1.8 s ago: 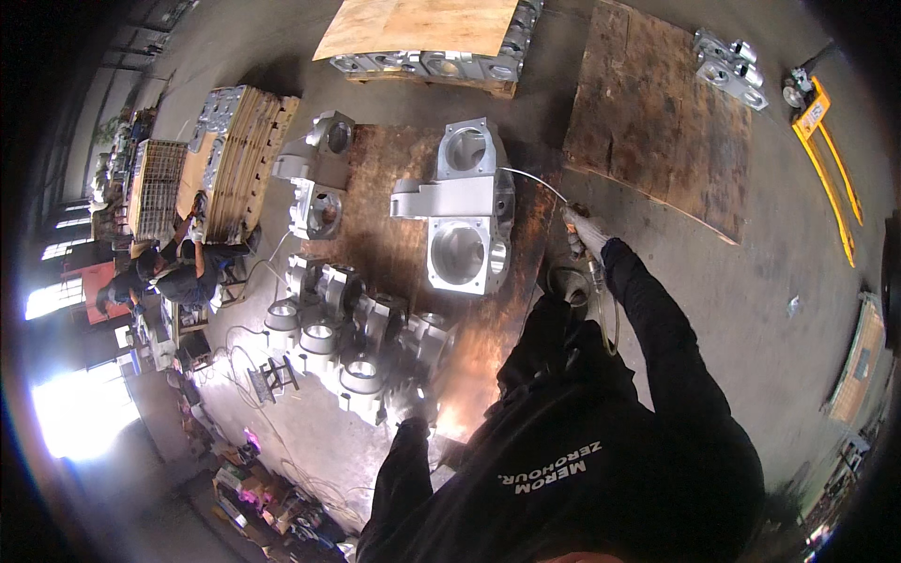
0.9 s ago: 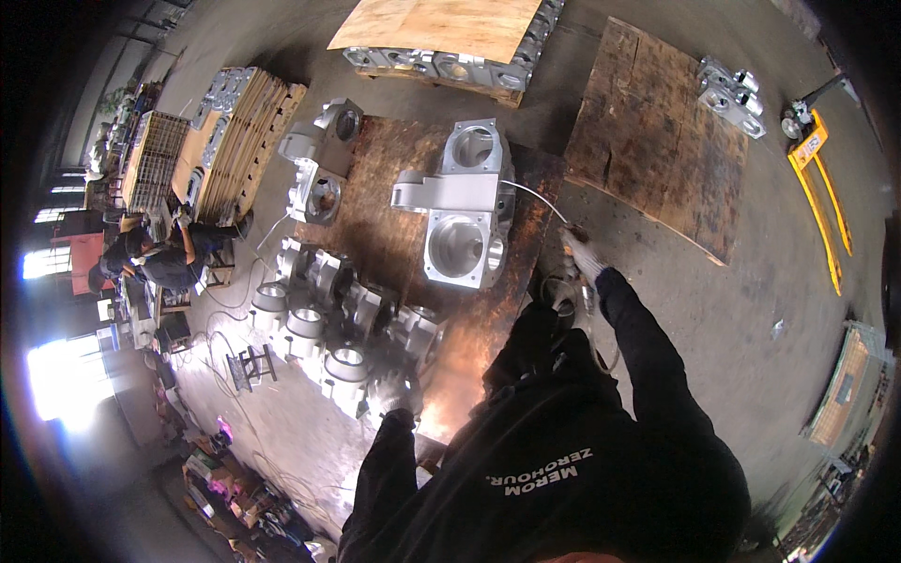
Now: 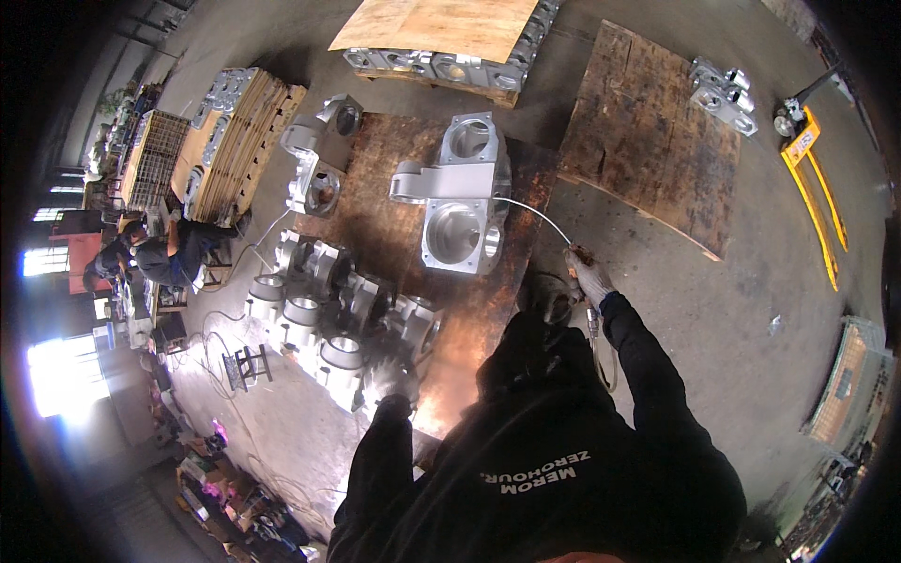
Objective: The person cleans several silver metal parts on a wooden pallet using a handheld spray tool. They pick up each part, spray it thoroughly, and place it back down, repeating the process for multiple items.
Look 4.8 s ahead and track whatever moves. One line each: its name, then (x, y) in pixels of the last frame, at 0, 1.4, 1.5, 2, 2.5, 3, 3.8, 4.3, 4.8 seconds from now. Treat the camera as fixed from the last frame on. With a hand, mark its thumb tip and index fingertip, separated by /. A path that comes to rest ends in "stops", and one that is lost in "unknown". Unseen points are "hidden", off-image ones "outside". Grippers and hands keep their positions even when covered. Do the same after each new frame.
air spray gun with long curved nozzle: (577, 256) (576, 268) (568, 272) (569, 282) (572, 279) (565, 287) (581, 302) (559, 314) (527, 261)
right hand: (569, 252)/(572, 267) (564, 262)/(569, 281) (563, 268)/(565, 286) (559, 274)/(563, 295) (563, 275)/(566, 291) (554, 278)/(557, 294) (572, 302)/(572, 313) (557, 309)/(561, 322) (531, 275)/(540, 253)

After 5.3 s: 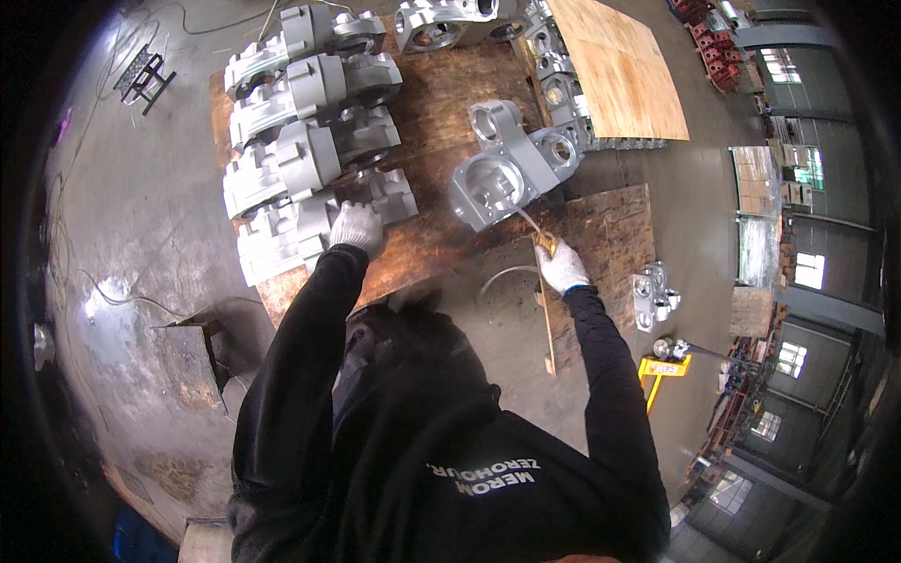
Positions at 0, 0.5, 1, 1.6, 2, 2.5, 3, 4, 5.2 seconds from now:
air spray gun with long curved nozzle: (546, 242) (547, 303) (556, 270) (542, 251) (547, 250) (601, 284) (600, 216) (582, 283) (632, 269)
silver metal casting with two bores: (517, 162) (517, 162) (517, 162) (517, 162) (517, 162) (495, 177) (490, 184) (546, 203) (546, 129)
left hand: (380, 232)/(368, 225) (372, 225)/(364, 216) (416, 252)/(415, 236) (409, 277)/(396, 268) (469, 207)/(459, 201) (453, 109)/(452, 120) (460, 126)/(462, 130) (543, 169)/(538, 168) (555, 102)/(537, 108)
right hand: (535, 249)/(548, 245) (552, 302)/(554, 301) (551, 268)/(550, 267) (537, 247)/(533, 249) (546, 247)/(541, 249) (600, 275)/(594, 286) (598, 220)/(597, 233) (584, 299)/(582, 288) (631, 270)/(630, 272)

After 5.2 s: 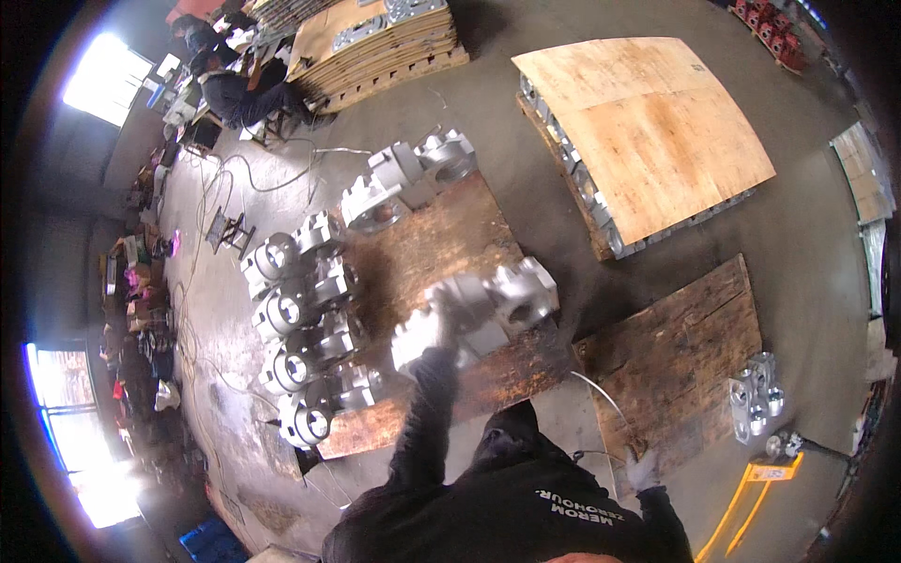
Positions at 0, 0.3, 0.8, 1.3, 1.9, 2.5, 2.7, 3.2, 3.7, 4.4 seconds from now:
air spray gun with long curved nozzle: (635, 445) (651, 441) (646, 468) (649, 562) outside outside (668, 559) (635, 560) (632, 561) (666, 527)
silver metal casting with two bores: (473, 312) (420, 231) (427, 209) (442, 221) stops
silver metal casting with two bores: (743, 403) (743, 403) (743, 403) (743, 403) (743, 403) (743, 403) (743, 403) (738, 409) (722, 417) (536, 427)
left hand: (455, 290)/(452, 295) (411, 235)/(413, 233) (411, 191)/(415, 191) (506, 303)/(494, 292) (643, 403)/(643, 386) (727, 416)/(727, 409) (747, 416)/(740, 410) (753, 403)/(745, 404) (734, 410)/(726, 413) (508, 427)/(499, 422)
right hand: (628, 448)/(634, 446) (644, 448)/(649, 445) (630, 472)/(653, 467) (647, 562)/(652, 561) outside (674, 559)/outside (668, 552)/(668, 559) (637, 549)/(636, 558) (640, 554)/(632, 560) (679, 511)/(674, 520)

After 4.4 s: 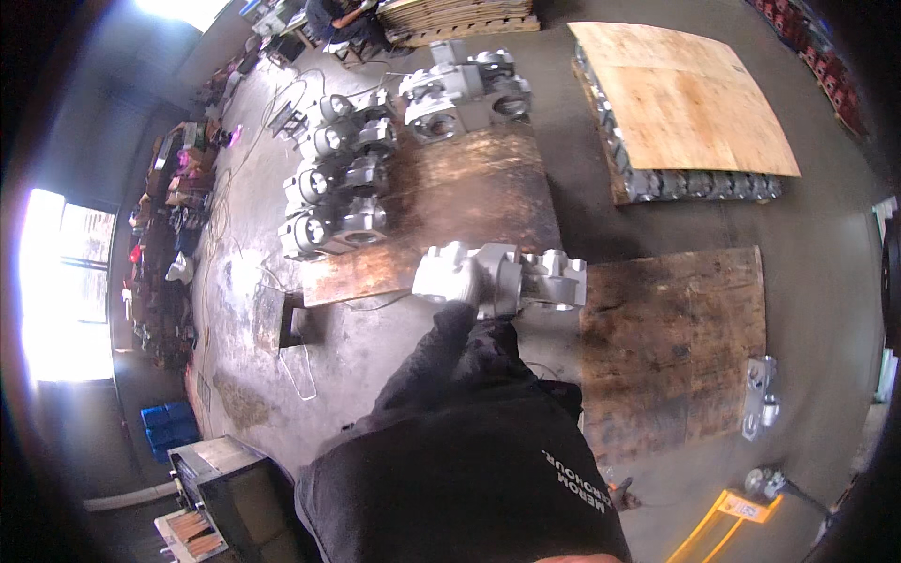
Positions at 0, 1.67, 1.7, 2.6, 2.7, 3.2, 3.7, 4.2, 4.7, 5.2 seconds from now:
air spray gun with long curved nozzle: (621, 495) (540, 331) (544, 328) (396, 363) (395, 367) (378, 370) (373, 346) (376, 345) (385, 358) (391, 339)
silver metal casting with two bores: (498, 279) (477, 246) (477, 246) (477, 246) (477, 246) (477, 246) (477, 243) (478, 247) (478, 240) (477, 239)
left hand: (469, 258)/(463, 253) (390, 272)/(390, 269) (380, 279)/(380, 276) (324, 239)/(324, 214) (326, 242)/(326, 216) (402, 258)/(419, 228) (481, 256)/(509, 221) (475, 257)/(507, 222) (477, 254)/(510, 217) (473, 246)/(506, 212)
right hand: (640, 477)/(632, 489) (529, 334)/(551, 336) (531, 333)/(553, 335) (392, 363)/(408, 369) (383, 369)/(399, 373) (379, 370)/(381, 370) (377, 346)/(365, 350) (375, 342)/(365, 347) (386, 352)/(376, 352) (393, 337)/(382, 338)

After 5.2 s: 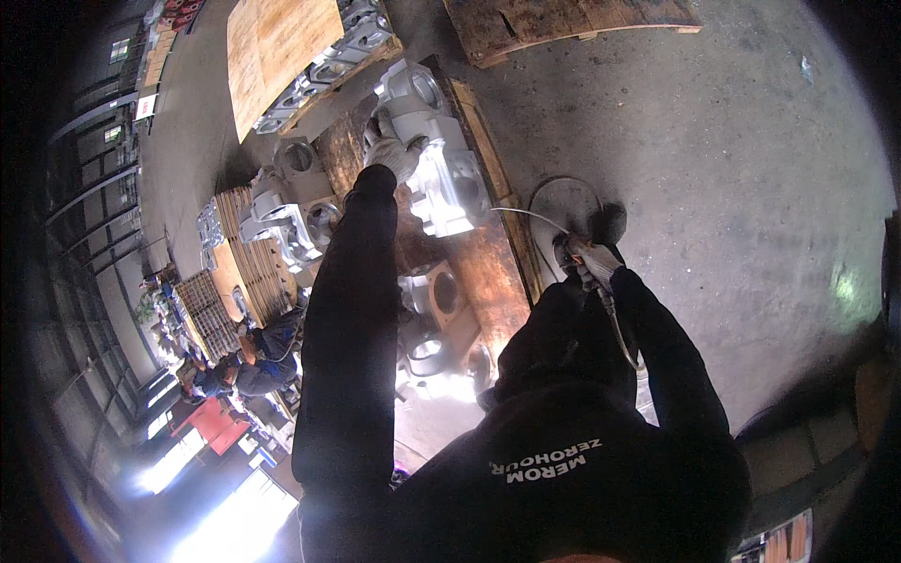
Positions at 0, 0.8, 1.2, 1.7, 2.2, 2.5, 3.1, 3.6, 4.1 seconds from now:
air spray gun with long curved nozzle: (577, 246) (593, 219) (576, 208) (560, 188) (579, 188) (564, 192) (569, 185) (574, 180) (597, 185)
right hand: (573, 243)/(577, 259) (581, 222)/(583, 227) (570, 212)/(575, 228) (553, 187)/(561, 207) (569, 189)/(570, 196) (558, 195)/(564, 207) (563, 186)/(564, 204) (563, 185)/(564, 186) (588, 194)/(586, 202)

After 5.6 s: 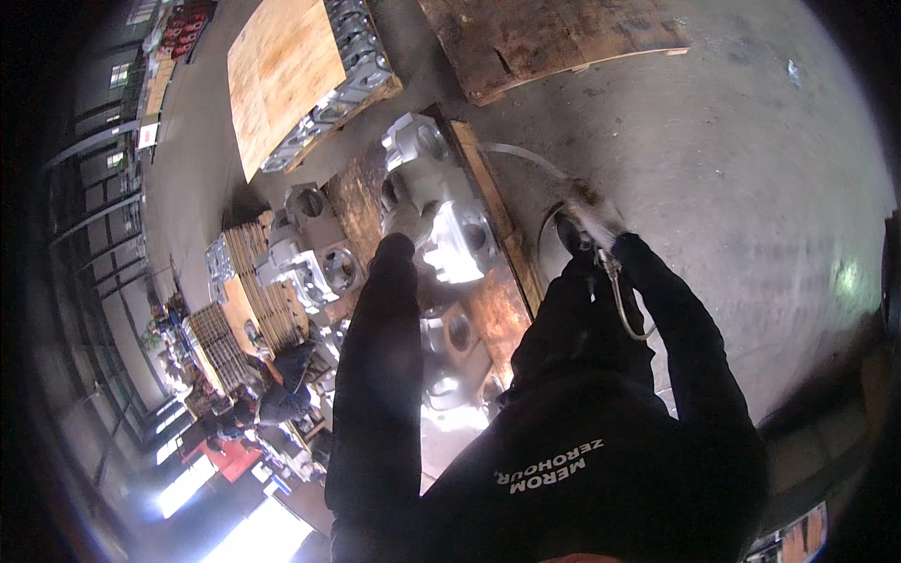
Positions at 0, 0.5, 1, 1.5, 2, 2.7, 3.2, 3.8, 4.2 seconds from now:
air spray gun with long curved nozzle: (580, 194) (540, 174) (527, 168) (562, 173) (551, 165) (512, 133) (538, 143) (532, 126) (524, 128)
silver metal casting with two bores: (438, 196) (445, 188) (440, 191) (451, 175) (441, 181) (440, 183) (437, 177) stops
left hand: (440, 198)/(394, 169) (439, 203)/(395, 170) (442, 201)/(393, 171) (416, 158)/(386, 162) (413, 160)/(394, 158) (416, 164)/(399, 160) (427, 160)/(406, 153) (424, 161)/(409, 160) (419, 164)/(404, 163)
right hand: (567, 203)/(569, 214) (527, 175)/(536, 194) (522, 171)/(534, 187) (545, 186)/(547, 187) (540, 166)/(551, 183) (512, 149)/(514, 147) (523, 140)/(537, 154) (527, 131)/(536, 144) (516, 132)/(527, 147)

